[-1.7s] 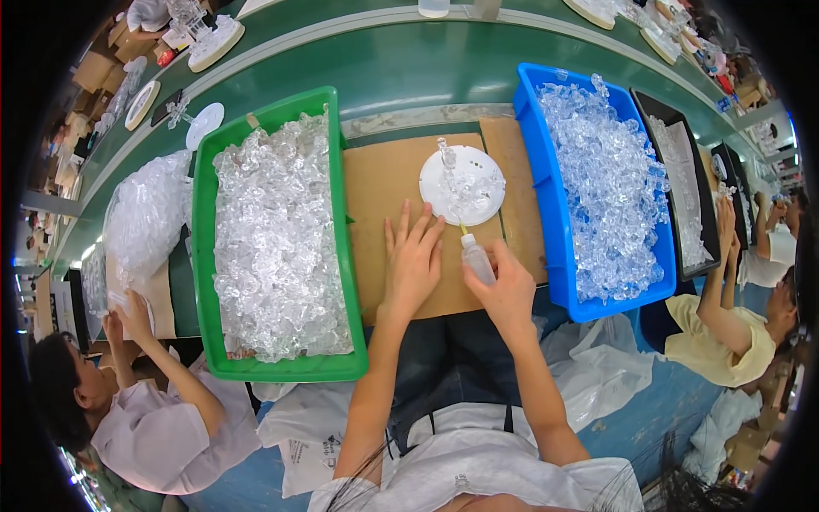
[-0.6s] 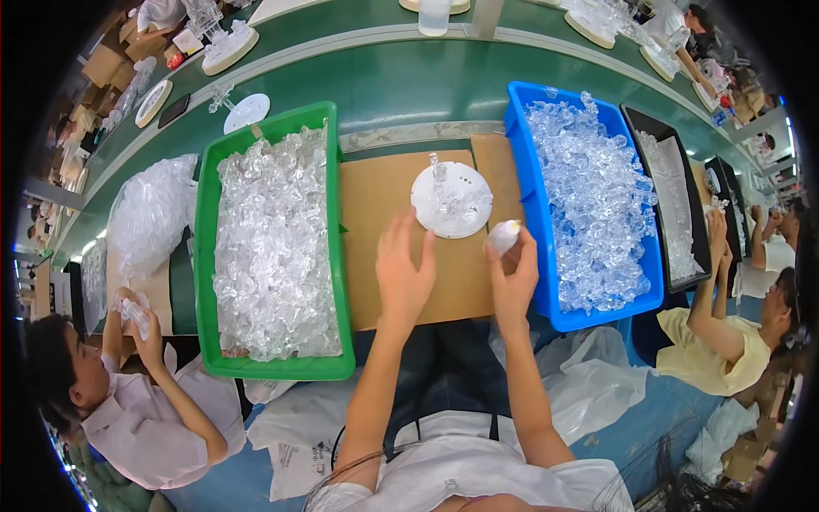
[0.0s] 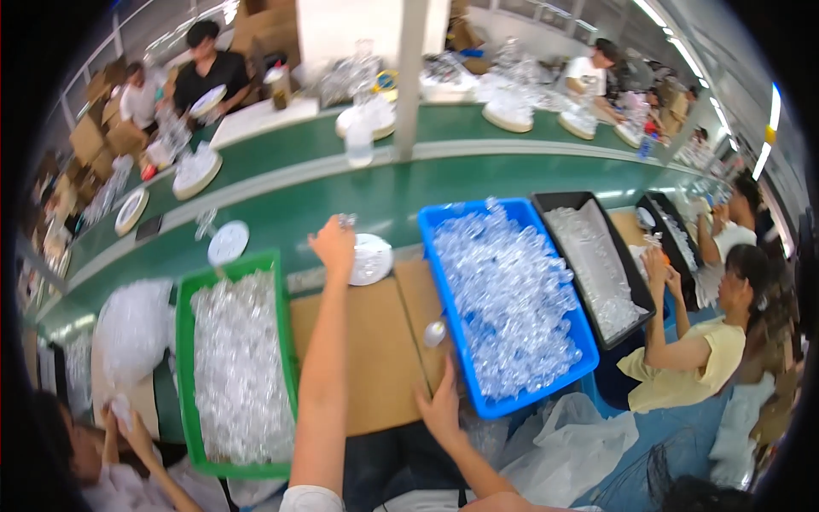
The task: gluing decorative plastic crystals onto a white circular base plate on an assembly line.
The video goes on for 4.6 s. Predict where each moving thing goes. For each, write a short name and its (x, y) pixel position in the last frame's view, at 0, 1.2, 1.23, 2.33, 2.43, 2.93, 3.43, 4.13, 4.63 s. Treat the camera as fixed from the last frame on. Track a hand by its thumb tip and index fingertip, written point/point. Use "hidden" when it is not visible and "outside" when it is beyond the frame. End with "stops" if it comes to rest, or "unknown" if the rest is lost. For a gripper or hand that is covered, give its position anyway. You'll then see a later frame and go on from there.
white round base plate with crystal ornament: (366, 260) (395, 215) stops
white round base plate with crystal ornament: (228, 243) (351, 296) (352, 312) (349, 353) stops
large clear plastic crystal: hidden hidden hidden (348, 396) (347, 382) (360, 369) (346, 368) (347, 367) (339, 368)
left hand: (346, 223)/(340, 221) (327, 257)/(335, 248) (330, 270)/(337, 260) (361, 398)/(358, 382) (359, 393)/(351, 375) (396, 397)/(383, 376) (398, 404)/(390, 384) (399, 402)/(390, 379) (404, 401)/(395, 379)
right hand: (416, 387)/(450, 354) (425, 385)/(440, 358) (425, 384)/(439, 358) (365, 390)/(356, 380) (372, 377)/(368, 363) (375, 359)/(384, 356) (369, 364)/(388, 362) (386, 354)/(392, 354) (380, 359)/(393, 354)

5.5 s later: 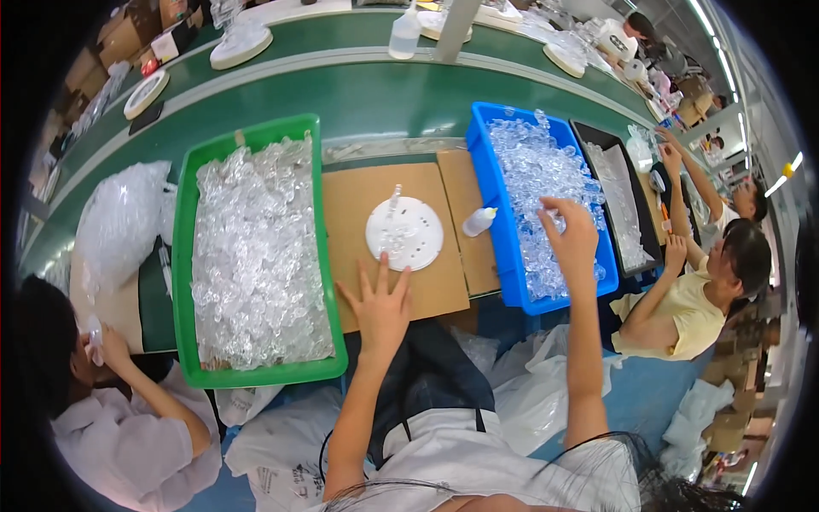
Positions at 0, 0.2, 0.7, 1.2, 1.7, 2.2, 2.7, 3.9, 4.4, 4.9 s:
small glue bottle with yellow nozzle: (479, 221) (479, 221) (479, 221) (479, 221) (479, 221) (446, 263) (433, 276) (426, 291) (433, 291) (429, 283)
small clear plastic crystal: hidden hidden (497, 237) (410, 235) stops
left hand: (407, 293)/(406, 271) (390, 286)/(388, 264) (415, 299)/(414, 275) (400, 288)/(395, 260) (404, 283)/(395, 253) (398, 284)/(391, 253) (398, 282)/(393, 250) (390, 284)/(392, 250) (397, 288)/(386, 262) (395, 286)/(397, 265)
right hand: (531, 217)/(536, 199) (513, 199)/(514, 181) (502, 238)/(506, 225) (408, 229)/(423, 229) (428, 255)/(448, 241) (437, 271)/(455, 253) (423, 286)/(437, 275) (418, 300)/(430, 290) (424, 301)/(434, 285) (420, 291)/(434, 283)

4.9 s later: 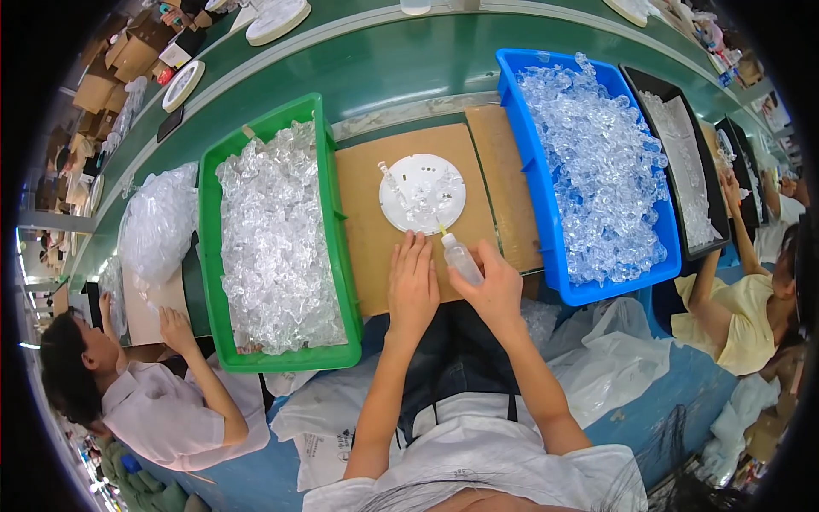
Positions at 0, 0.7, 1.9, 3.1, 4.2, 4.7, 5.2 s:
small glue bottle with yellow nozzle: (462, 261) (451, 267) (486, 242) (514, 204) stops
white round base plate with crystal ornament: (422, 195) (422, 195) (422, 195) (417, 148) (537, 47) stops
white round base plate with crystal ornament: hidden hidden (179, 148) (179, 148) (229, 132) (316, 28) (407, 220)
left hand: (429, 262)/(429, 240) (421, 274)/(424, 250) (419, 270)/(422, 253) (391, 116)/(382, 116) (203, 115)/(203, 99) (294, 32)/(297, 18) (326, 141)/(322, 133)
right hand: (455, 269)/(471, 259) (446, 275)/(461, 260) (475, 258)/(492, 233) (496, 296)/(507, 273) (534, 314)/(547, 303) (530, 295)/(536, 279) (530, 298)/(533, 281)

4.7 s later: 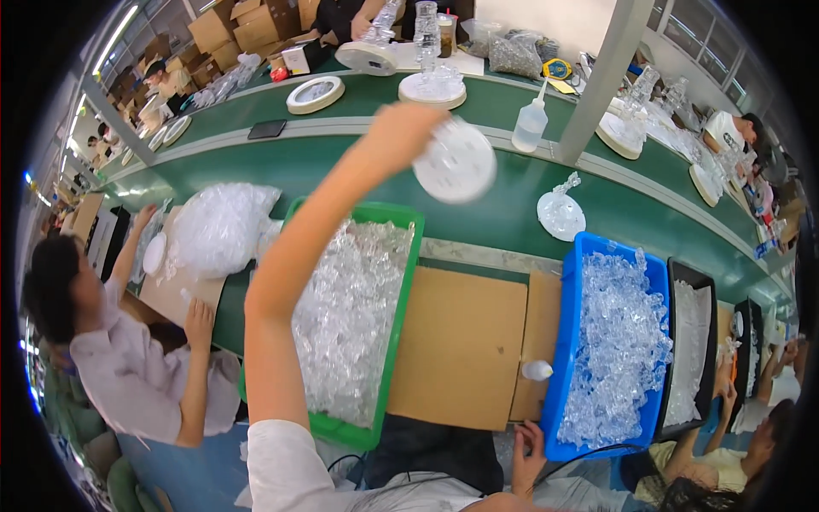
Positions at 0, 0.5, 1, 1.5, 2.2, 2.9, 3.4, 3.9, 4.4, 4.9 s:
white round base plate with crystal ornament: (454, 161) (455, 354) stops
large clear plastic crystal: hidden hidden (371, 233) (482, 394) (472, 356) (468, 359) (468, 359) (465, 361) (448, 353) (448, 353)
left hand: (426, 139)/(434, 124) (412, 255)/(411, 244) (376, 233)/(370, 222) (450, 397)/(452, 377) (473, 410)/(472, 387) (480, 411)/(479, 389) (478, 410)/(478, 391) (473, 410)/(474, 394) (464, 403)/(466, 380) (452, 406)/(457, 385)
right hand: (519, 436)/(529, 424) (519, 438)/(526, 425) (510, 435)/(518, 421) (474, 399)/(486, 379) (466, 363)/(478, 349) (460, 361)/(474, 351) (462, 364)/(476, 357) (458, 363)/(473, 358) (580, 387)/(590, 376) (619, 383)/(622, 373)

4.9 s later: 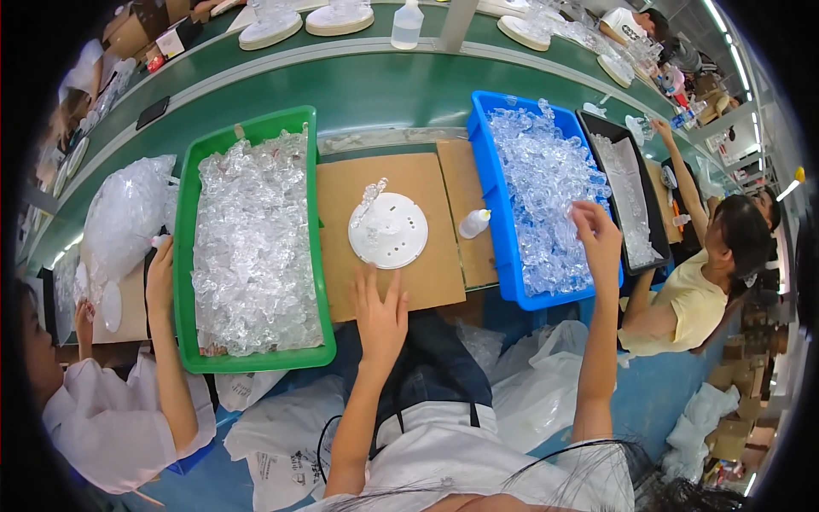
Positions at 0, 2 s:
small clear plastic crystal: (573, 211) (408, 243)
right hand: (567, 218)/(567, 210) (412, 250)/(417, 235)

